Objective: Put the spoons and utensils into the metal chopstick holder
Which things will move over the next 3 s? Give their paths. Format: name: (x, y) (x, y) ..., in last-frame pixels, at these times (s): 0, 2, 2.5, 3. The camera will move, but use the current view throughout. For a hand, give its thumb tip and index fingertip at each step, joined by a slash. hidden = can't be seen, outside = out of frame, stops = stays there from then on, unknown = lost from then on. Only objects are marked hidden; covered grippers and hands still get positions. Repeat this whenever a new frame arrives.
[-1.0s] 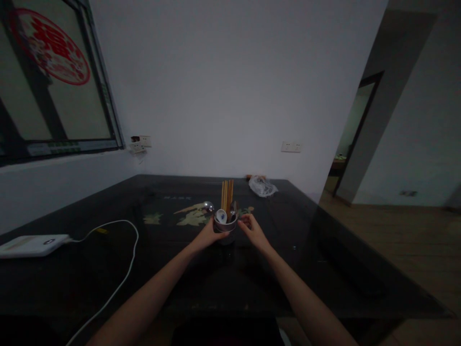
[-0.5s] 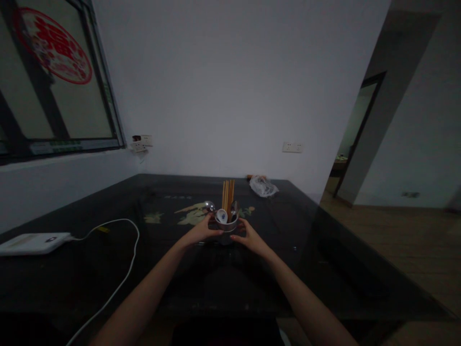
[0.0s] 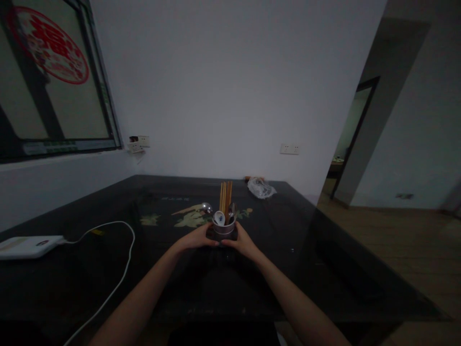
metal chopstick holder with utensils: (224, 229) (257, 228) (268, 226) (270, 226)
right hand: (222, 243)/(227, 221) (256, 239)/(257, 224) (265, 235)/(268, 221) (268, 236)/(270, 221)

